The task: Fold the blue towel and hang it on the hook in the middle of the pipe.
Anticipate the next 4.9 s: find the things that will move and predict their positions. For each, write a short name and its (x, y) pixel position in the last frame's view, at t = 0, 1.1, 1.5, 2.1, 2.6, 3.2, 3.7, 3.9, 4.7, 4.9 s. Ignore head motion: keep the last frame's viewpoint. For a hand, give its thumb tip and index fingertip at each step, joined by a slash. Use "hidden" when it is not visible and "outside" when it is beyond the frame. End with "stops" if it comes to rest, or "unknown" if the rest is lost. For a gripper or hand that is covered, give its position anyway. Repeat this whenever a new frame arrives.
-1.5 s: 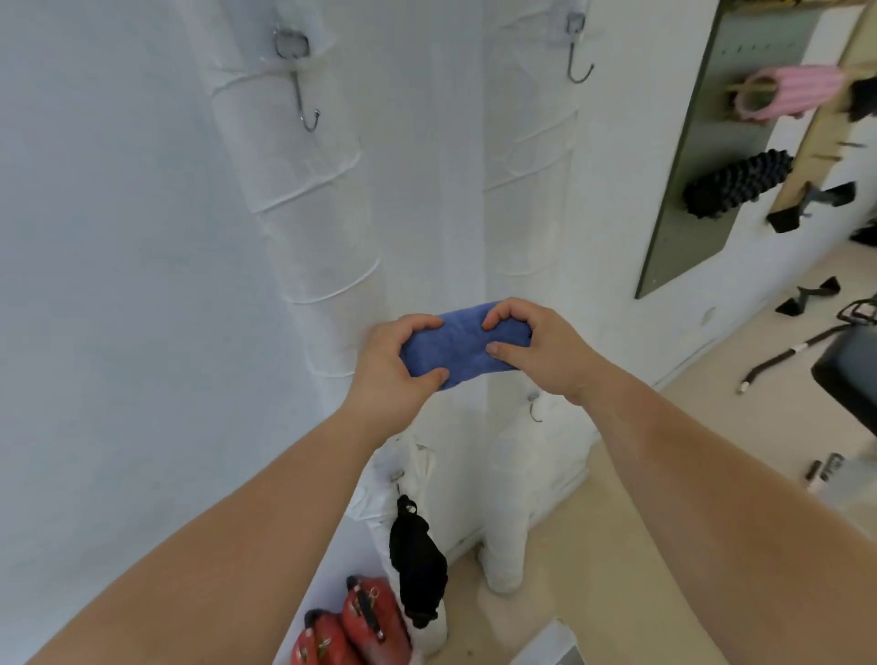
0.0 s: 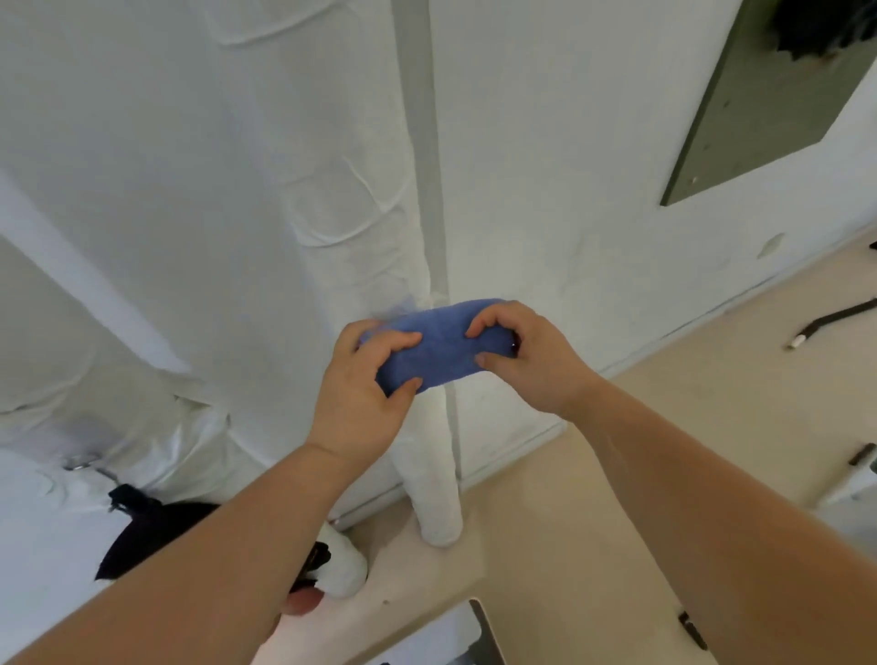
blue towel: (445, 344) (394, 342) (399, 355) (402, 349) (404, 352) (401, 349) (403, 346) (403, 349) (391, 348) (391, 352)
left hand: (410, 384)/(413, 339) (364, 375)/(354, 347) (381, 389)/(367, 367) (396, 376)/(359, 371) (379, 365)/(388, 355) (404, 370)/(389, 357) (399, 368)/(390, 357) (397, 380)/(391, 355) (384, 439)/(371, 361) (369, 440)/(372, 361)
right hand: (485, 360)/(473, 333) (437, 357)/(430, 342) (435, 370)/(437, 356) (418, 369)/(439, 354) (421, 352)/(439, 338) (445, 348)/(434, 327) (428, 362)/(429, 327) (429, 369)/(433, 329) (419, 426)/(416, 341) (433, 429)/(419, 344)

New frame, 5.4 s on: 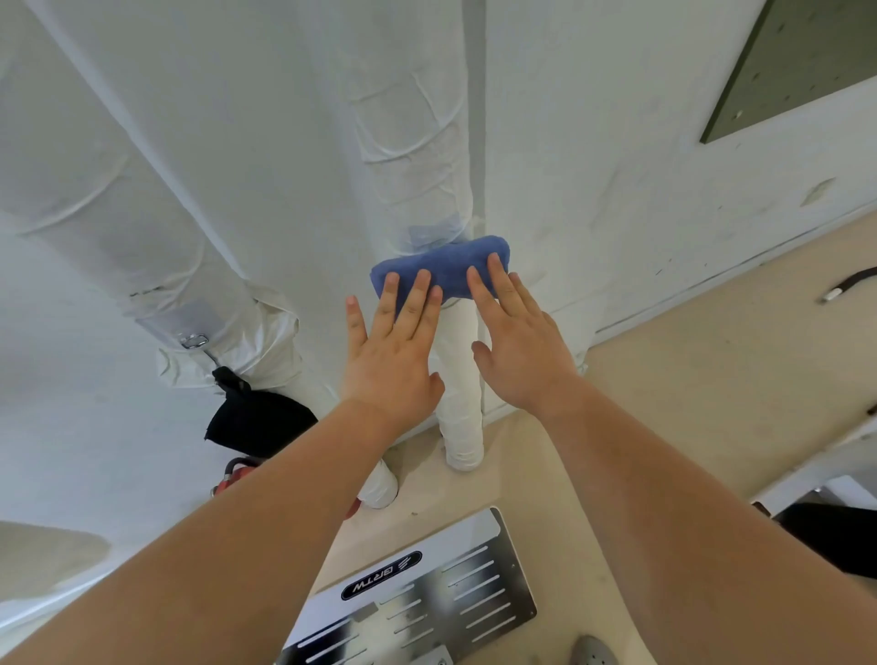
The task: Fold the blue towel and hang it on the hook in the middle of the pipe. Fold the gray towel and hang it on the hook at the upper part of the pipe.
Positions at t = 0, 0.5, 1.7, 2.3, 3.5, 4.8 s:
blue towel: (441, 270) (468, 273) stops
left hand: (443, 362)/(429, 282) (413, 347)/(377, 254) outside outside unknown
right hand: (477, 337)/(477, 265) (463, 334)/(471, 251) outside unknown

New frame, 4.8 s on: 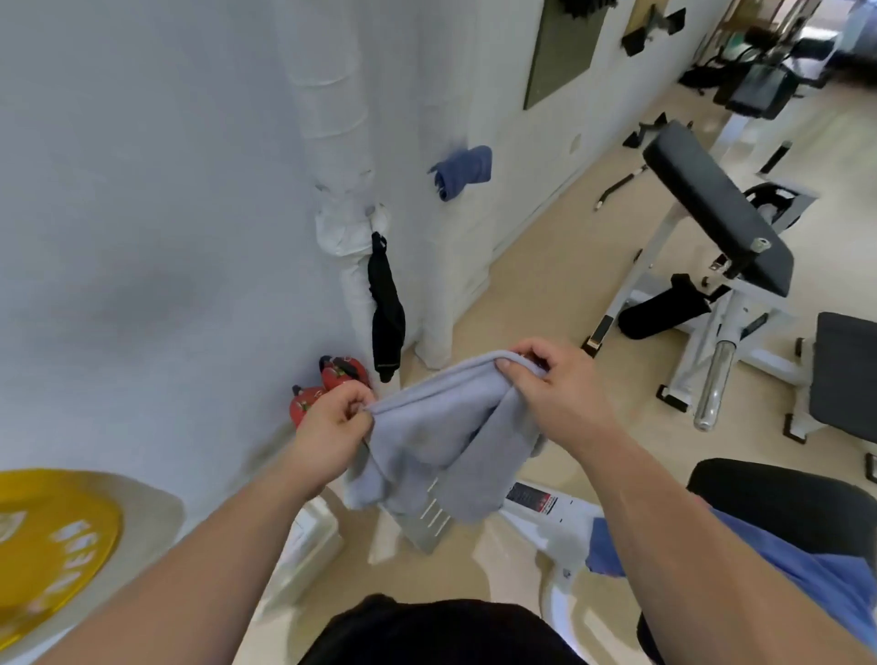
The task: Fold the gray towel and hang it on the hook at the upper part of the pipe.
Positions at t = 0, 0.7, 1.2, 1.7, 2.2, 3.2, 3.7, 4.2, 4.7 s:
gray towel: (445, 436) (298, 449) (249, 459) (223, 396) (222, 436) (189, 462) (216, 400) (352, 341) (467, 305)
left hand: (360, 420)/(370, 419) (165, 458)/(176, 469) (274, 407)/(284, 394) (252, 382)/(273, 368) (254, 393)/(271, 378) (243, 397)/(265, 392) (178, 312)/(199, 316) (209, 287)/(233, 287) (307, 300)/(335, 290)
right hand: (502, 361)/(504, 368) (434, 384)/(462, 418) (299, 396)/(294, 387) (266, 397)/(250, 378) (266, 391)/(244, 384) (258, 402)/(258, 397) (314, 447)/(327, 449) (450, 304)/(472, 309) (550, 252)/(548, 247)

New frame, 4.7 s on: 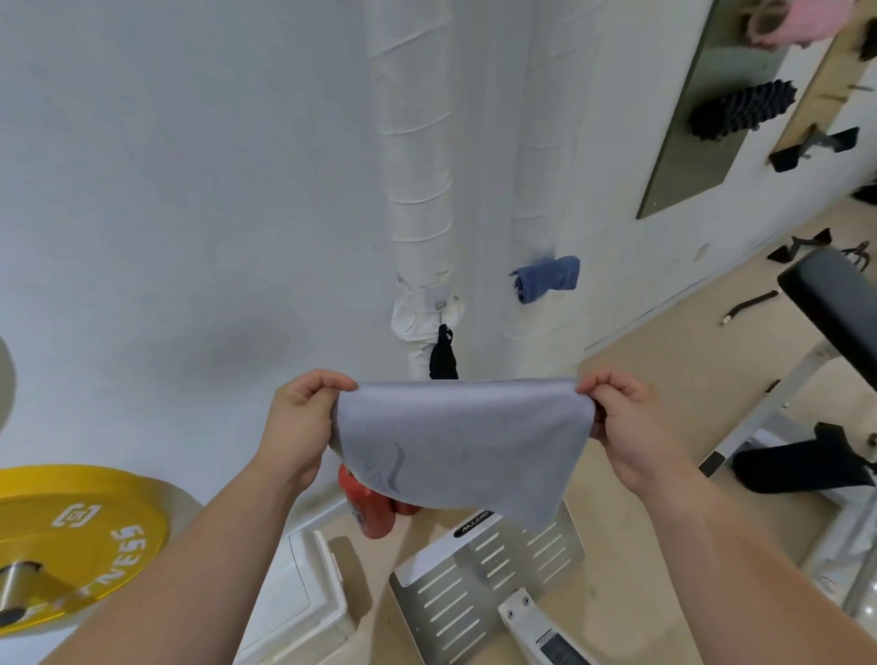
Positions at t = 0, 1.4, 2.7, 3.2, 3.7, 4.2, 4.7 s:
gray towel: (463, 441) (456, 497) (450, 409) (453, 445) (430, 460) (417, 480) (443, 507)
left hand: (332, 393)/(355, 391) (438, 414)/(455, 418) (392, 340)/(403, 329) (442, 419)/(455, 335) (395, 353)/(429, 349) (314, 430)/(340, 408) (453, 453)/(465, 463)
right hand: (587, 395)/(578, 392) (456, 415)/(461, 415) (495, 332)/(498, 339) (460, 372)/(471, 344) (477, 506)/(478, 504) (502, 471)/(489, 458) (464, 452)/(468, 453)

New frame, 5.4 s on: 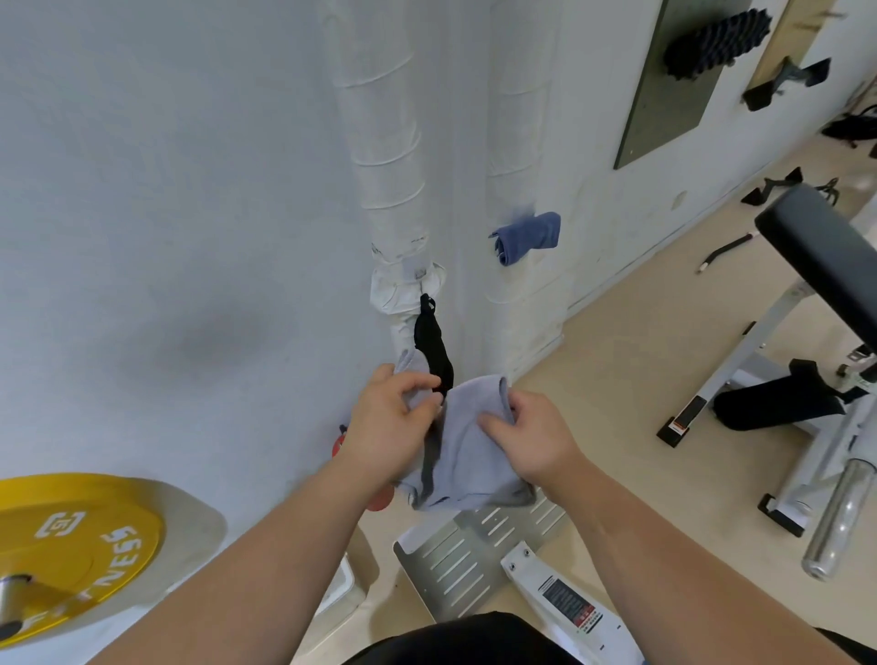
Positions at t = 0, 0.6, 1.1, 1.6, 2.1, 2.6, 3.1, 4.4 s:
gray towel: (463, 441) (463, 434) (469, 394) (486, 442) (527, 415) (527, 384) (422, 322) (421, 9)
left hand: (427, 395)/(440, 383) (419, 420)/(444, 383) (463, 391)/(465, 350) (462, 409)/(497, 387) (476, 425)/(444, 369) (492, 392)/(481, 354) (403, 351)/(397, 301) (396, 56)/(393, 20)
right hand: (479, 413)/(481, 414) (490, 409)/(477, 396) (471, 411)/(492, 329) (499, 412)/(513, 320) (548, 365)/(549, 360) (544, 383)/(530, 355) (456, 349)/(436, 308) (437, 61)/(440, 26)

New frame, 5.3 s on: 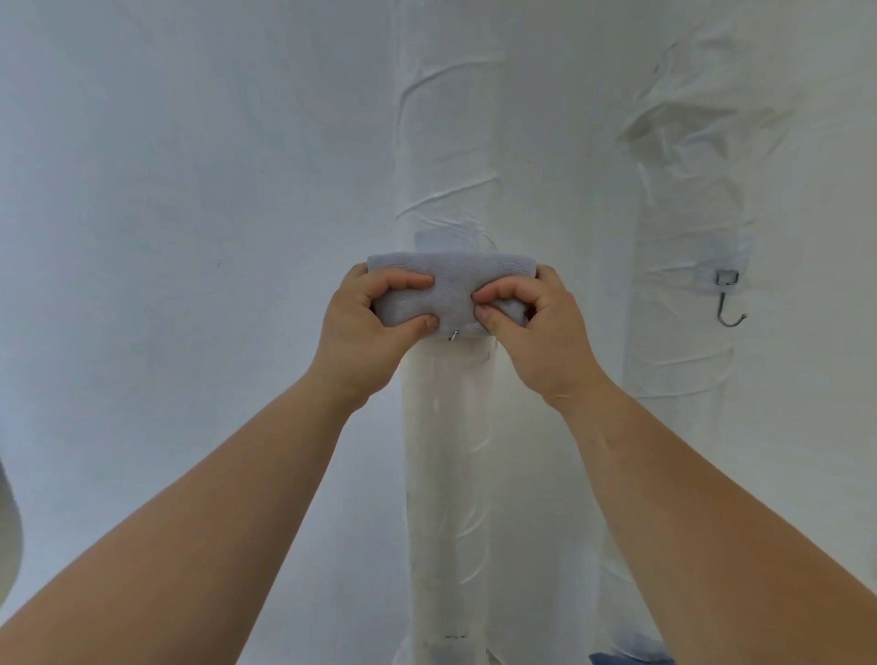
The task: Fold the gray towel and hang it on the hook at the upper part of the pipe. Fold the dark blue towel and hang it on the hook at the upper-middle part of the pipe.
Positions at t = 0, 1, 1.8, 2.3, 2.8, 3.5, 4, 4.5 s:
gray towel: (452, 292) (455, 300) (450, 307) (383, 314) hidden hidden hidden hidden
left hand: (433, 320)/(430, 279) (437, 327)/(427, 270) (425, 367)/(407, 286) (380, 542)/(394, 442) unknown
right hand: (478, 312)/(477, 298) (480, 315)/(492, 255) (475, 340)/(502, 270) (423, 535)/(475, 448) unknown

